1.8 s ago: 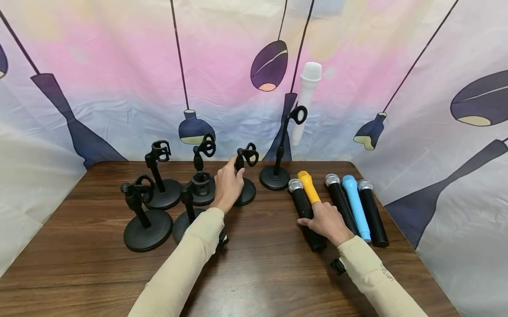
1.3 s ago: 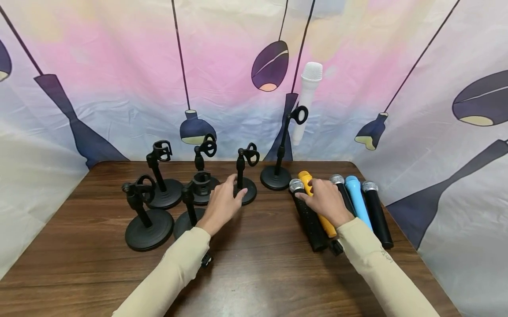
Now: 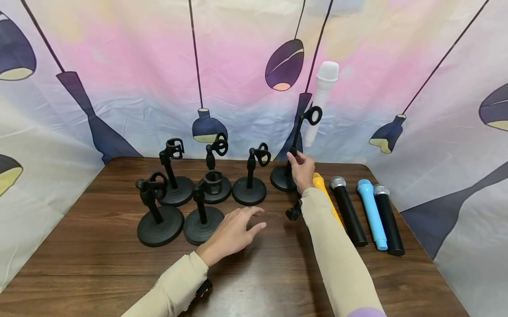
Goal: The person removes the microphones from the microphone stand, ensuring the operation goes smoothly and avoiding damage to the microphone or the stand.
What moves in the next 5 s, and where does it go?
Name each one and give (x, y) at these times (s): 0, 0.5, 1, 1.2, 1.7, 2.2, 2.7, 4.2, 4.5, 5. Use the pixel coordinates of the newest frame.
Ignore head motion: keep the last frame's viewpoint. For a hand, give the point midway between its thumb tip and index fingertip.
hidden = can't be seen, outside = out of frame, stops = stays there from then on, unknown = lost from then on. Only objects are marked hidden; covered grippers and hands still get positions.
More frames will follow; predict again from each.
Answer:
white microphone: (321, 99) (321, 100) (319, 103) (319, 106) (321, 111) (322, 115) (321, 120) (296, 136) (290, 138) (283, 140)
tall black microphone stand: (293, 151) (292, 153) (291, 157) (290, 160) (291, 165) (291, 170) (289, 177) (266, 195) (262, 196) (257, 198)
left hand: (260, 219) (261, 219) (261, 220) (261, 221) (260, 218) (258, 215) (258, 209) (261, 173) (259, 159) (261, 156)
right hand: (285, 151) (282, 153) (280, 158) (278, 161) (278, 167) (279, 172) (276, 178) (255, 196) (248, 199) (243, 201)

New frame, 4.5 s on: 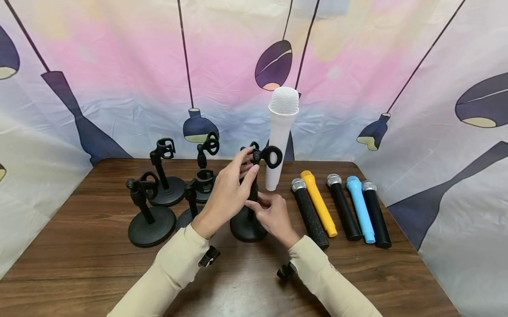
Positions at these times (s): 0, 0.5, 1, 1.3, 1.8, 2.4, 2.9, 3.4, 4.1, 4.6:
white microphone: (279, 136) (273, 138) (274, 137) (274, 137) (272, 138) (272, 135) (273, 129) (273, 123) (275, 116) (277, 110)
right hand: (239, 198) (235, 200) (252, 192) (265, 160) (260, 143) (260, 140) (262, 135) (262, 135) (262, 136) (265, 133)

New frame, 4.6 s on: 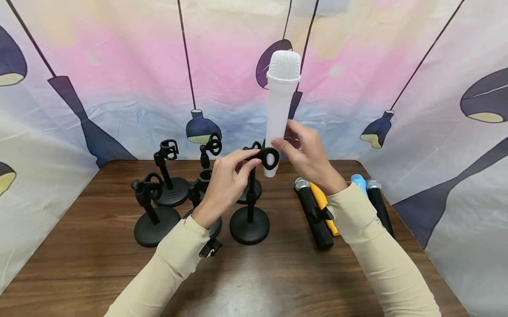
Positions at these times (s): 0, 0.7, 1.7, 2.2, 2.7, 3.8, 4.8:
white microphone: (279, 109) (277, 103) (324, 74) (327, 88) (308, 133) (292, 187) (288, 206)
left hand: (255, 155) (254, 155) (255, 155) (253, 154) (246, 173) (245, 202) (246, 206)
right hand: (266, 133) (264, 133) (291, 107) (298, 116) (291, 151) (285, 199) (282, 218)

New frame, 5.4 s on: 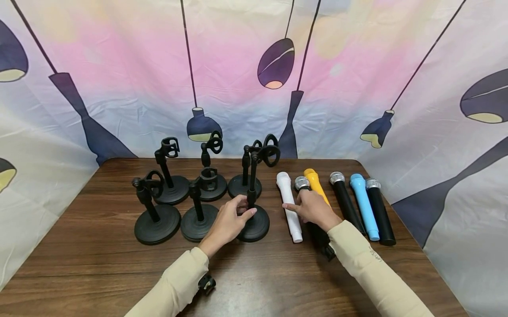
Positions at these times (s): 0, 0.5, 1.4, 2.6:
right hand: (285, 210) (264, 192) (239, 193) (240, 193)

